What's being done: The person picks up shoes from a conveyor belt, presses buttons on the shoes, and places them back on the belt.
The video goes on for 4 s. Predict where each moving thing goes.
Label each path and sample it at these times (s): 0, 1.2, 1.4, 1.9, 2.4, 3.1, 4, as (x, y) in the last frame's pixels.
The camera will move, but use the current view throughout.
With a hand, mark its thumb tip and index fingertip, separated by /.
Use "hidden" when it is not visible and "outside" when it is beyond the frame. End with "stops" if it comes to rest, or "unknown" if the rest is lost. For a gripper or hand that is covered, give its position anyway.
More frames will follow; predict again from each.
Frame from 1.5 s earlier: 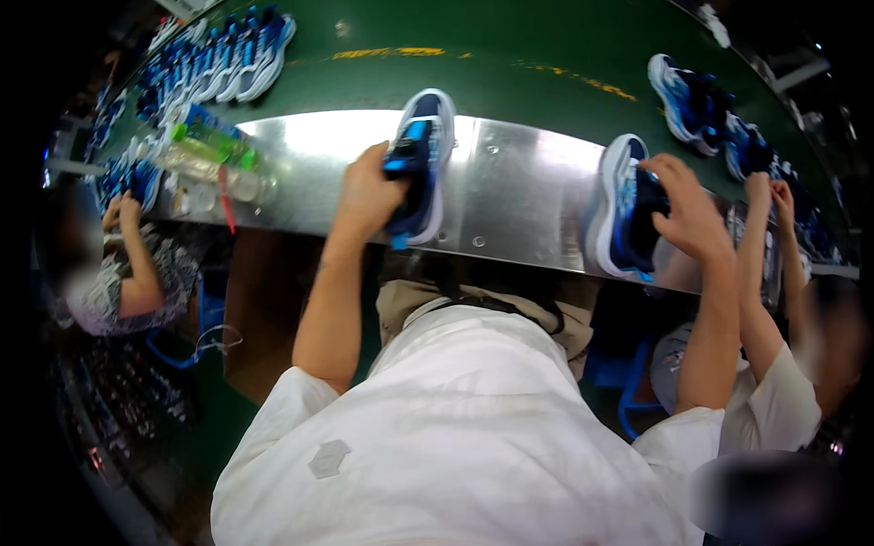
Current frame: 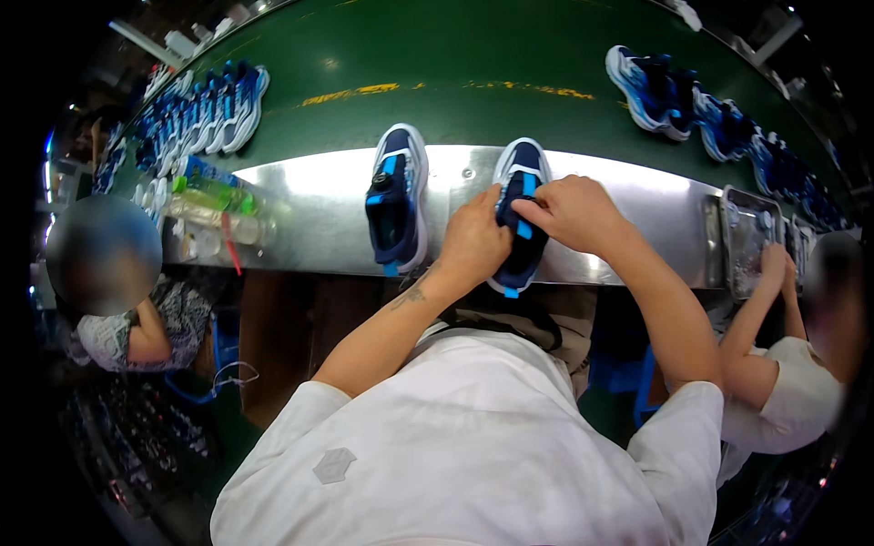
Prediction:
navy and blue sneaker: (396, 199) (396, 199) (396, 199) (396, 199) (396, 199) (414, 181) (350, 73)
navy and blue sneaker: (520, 216) (522, 218) (523, 217) (527, 214) (518, 219) (486, 155) (393, 65)
navy and blue sneaker: (636, 89) (636, 89) (636, 89) (636, 89) (636, 89) (636, 89) (599, 74)
navy and blue sneaker: (675, 104) (675, 104) (675, 104) (675, 104) (675, 104) (675, 104) (643, 89)
left hand: (501, 224)/(497, 188) (506, 232)/(499, 190) (506, 231)/(500, 191) (512, 228)/(500, 197) (426, 230)/(432, 209) (349, 176)/(353, 173) (357, 187)/(356, 181)
right hand: (525, 216)/(546, 213) (522, 215)/(544, 209) (518, 212)/(543, 212) (541, 230)/(552, 178) (517, 304)/(501, 266) (442, 247)/(445, 211) (615, 114)/(612, 81)

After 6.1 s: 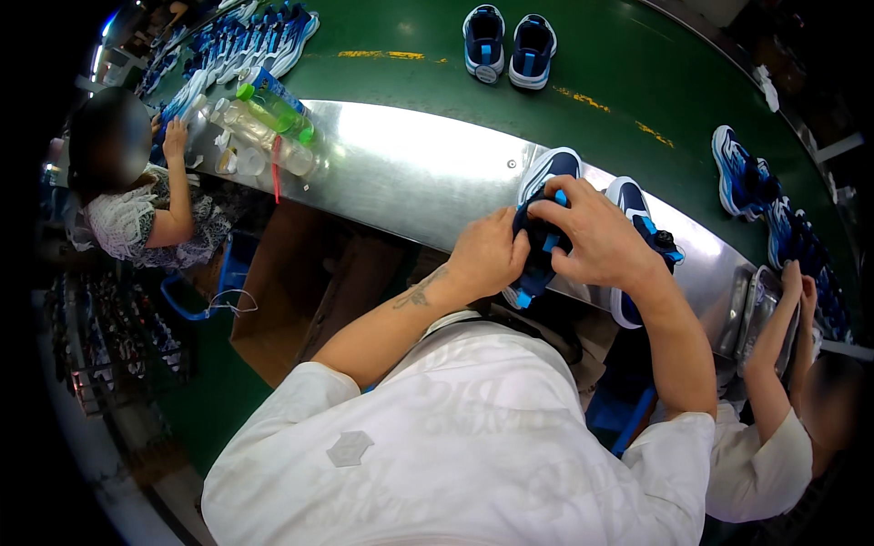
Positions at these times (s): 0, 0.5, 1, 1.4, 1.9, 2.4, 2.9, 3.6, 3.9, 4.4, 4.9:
navy and blue sneaker: (542, 227) (499, 209) (501, 214) (507, 213) (504, 222) (498, 221) (501, 222) (506, 220) (507, 223) (474, 201) (417, 153)
navy and blue sneaker: (642, 246) (642, 246) (642, 246) (642, 246) (642, 246) (642, 246) (642, 246) (642, 246) (642, 246) (642, 246) (523, 202)
left hand: (523, 234)/(519, 225) (479, 223)/(482, 208) (491, 214)/(495, 201) (487, 213)/(500, 189) (486, 232)/(494, 199) (485, 230)/(489, 197) (491, 236)/(497, 191) (493, 237)/(498, 198) (485, 239)/(497, 200) (456, 204)/(467, 185) (490, 228)/(480, 171)
right hand: (559, 247)/(538, 216) (495, 231)/(486, 208) (499, 222)/(512, 210) (506, 227)/(523, 216) (513, 245)/(527, 231) (495, 229)/(515, 216) (500, 234)/(510, 212) (512, 231)/(522, 211) (495, 224)/(526, 231) (511, 214)/(524, 199) (541, 208)/(534, 182)

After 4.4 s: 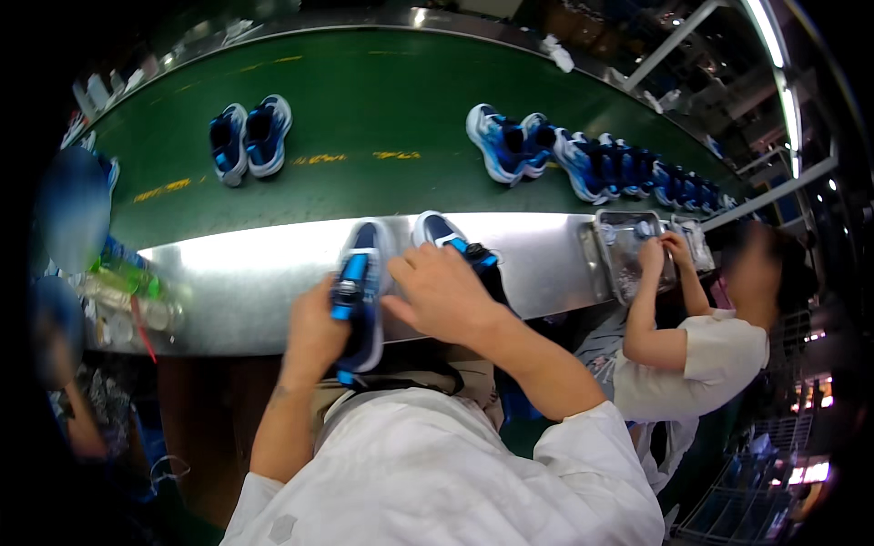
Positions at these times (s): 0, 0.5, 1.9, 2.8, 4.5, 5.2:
navy and blue sneaker: (358, 296) (296, 279) stops
navy and blue sneaker: (462, 255) (406, 281) (396, 293) (402, 293) (412, 289) (349, 253)
left hand: (342, 306)/(344, 283) (386, 317)/(354, 268) (383, 294)/(372, 266) (393, 297)/(389, 269) (401, 302)/(391, 274) (275, 267)/(280, 273)
right hand: (399, 296)/(404, 277) (420, 276)/(405, 255) (398, 296)/(395, 280) (410, 299)/(417, 281) (426, 307)/(428, 277) (365, 332)/(326, 305)

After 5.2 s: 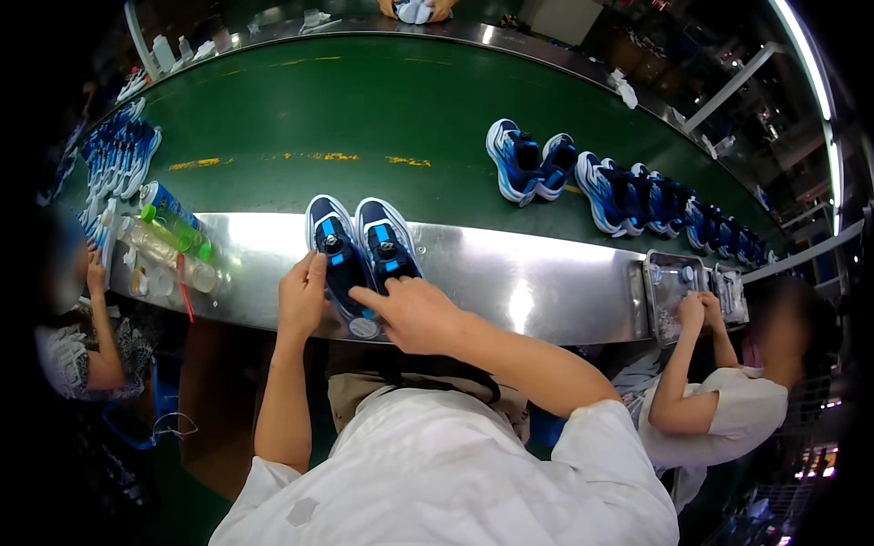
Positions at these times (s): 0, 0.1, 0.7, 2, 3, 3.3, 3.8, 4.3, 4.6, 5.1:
navy and blue sneaker: (340, 262) (346, 257) (371, 126) stops
navy and blue sneaker: (391, 251) (395, 247) (429, 128) (401, 136) stops
navy and blue sneaker: (602, 195) (602, 195) (602, 195) (475, 299) (421, 311) (423, 311) (431, 307) stops
navy and blue sneaker: (631, 199) (631, 199) (631, 199) (529, 297) (519, 287) stops
left hand: (319, 250)/(322, 257) (315, 250)/(325, 255) (313, 258)/(315, 251) (452, 312)/(432, 271) (412, 325)/(414, 291) (430, 321)/(421, 295) (421, 319)/(423, 290) stops
right hand: (393, 324)/(360, 292) (385, 322)/(369, 289) (449, 158)/(456, 147) (500, 366)/(484, 307) (431, 328)/(416, 311) (450, 310)/(442, 292) (437, 316)/(454, 306) (443, 320)/(457, 307) (444, 323)/(457, 306) (438, 317)/(451, 300)

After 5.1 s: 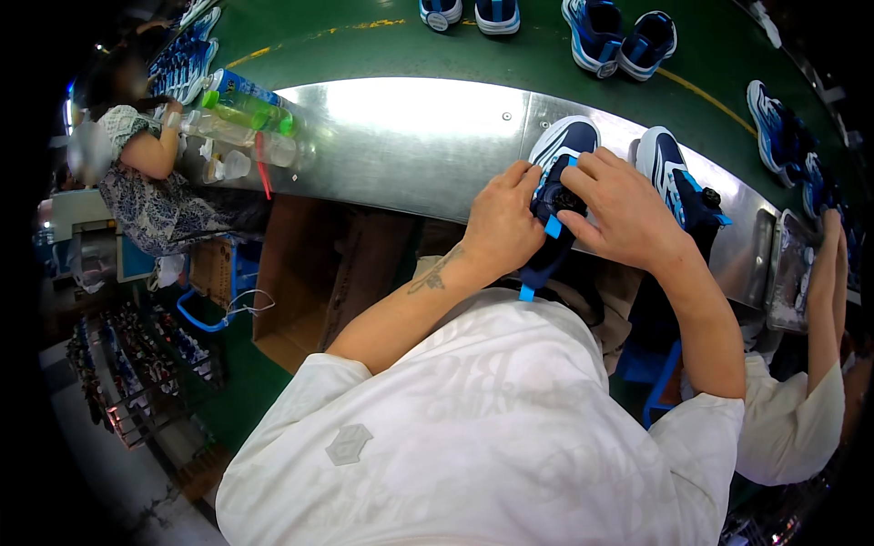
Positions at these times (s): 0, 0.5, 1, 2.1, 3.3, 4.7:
navy and blue sneaker: (557, 199) (557, 198) (555, 199) (491, 137) stops
navy and blue sneaker: (680, 197) (680, 197) (680, 197) (629, 193) (629, 200) (626, 200)
left hand: (535, 210)/(540, 173) (535, 213)/(537, 174) (530, 208)/(536, 172) (557, 192)/(573, 149) (570, 196)/(579, 158) (585, 205)/(587, 166)
right hand: (559, 212)/(578, 194) (551, 207)/(590, 205) (539, 202)/(577, 212) (581, 205)/(585, 154) (594, 193)/(609, 182) (607, 197)/(628, 194)

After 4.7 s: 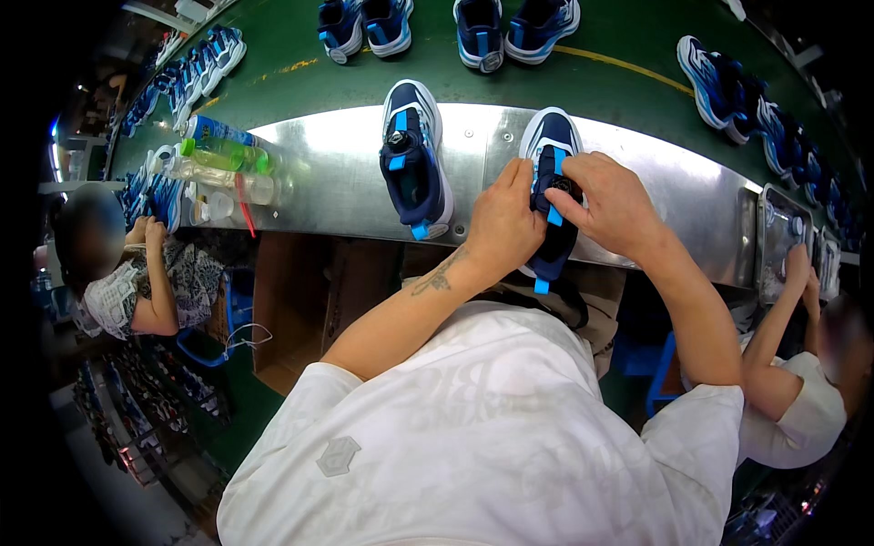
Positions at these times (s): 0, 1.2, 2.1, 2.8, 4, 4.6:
navy and blue sneaker: (414, 158) (414, 158) (541, 129) (601, 28) (564, 14) (564, 14)
navy and blue sneaker: (552, 198) (551, 198) (597, 182) (647, 22) (610, 16) (610, 16)
navy and blue sneaker: (706, 83) (706, 83) (706, 83) (706, 83) (552, 177) (553, 207)
navy and blue sneaker: (737, 104) (737, 104) (737, 104) (737, 104) (659, 194) (675, 210)
left hand: (535, 207)/(532, 168) (544, 203)/(540, 166) (498, 162)/(504, 152) (490, 161)/(494, 155) (539, 198)/(530, 168) (534, 229)/(527, 195)
right hand: (550, 196)/(575, 189) (557, 204)/(577, 181) (527, 246)/(544, 171) (612, 75)/(617, 50) (659, 263)/(656, 204) (570, 234)/(546, 205)

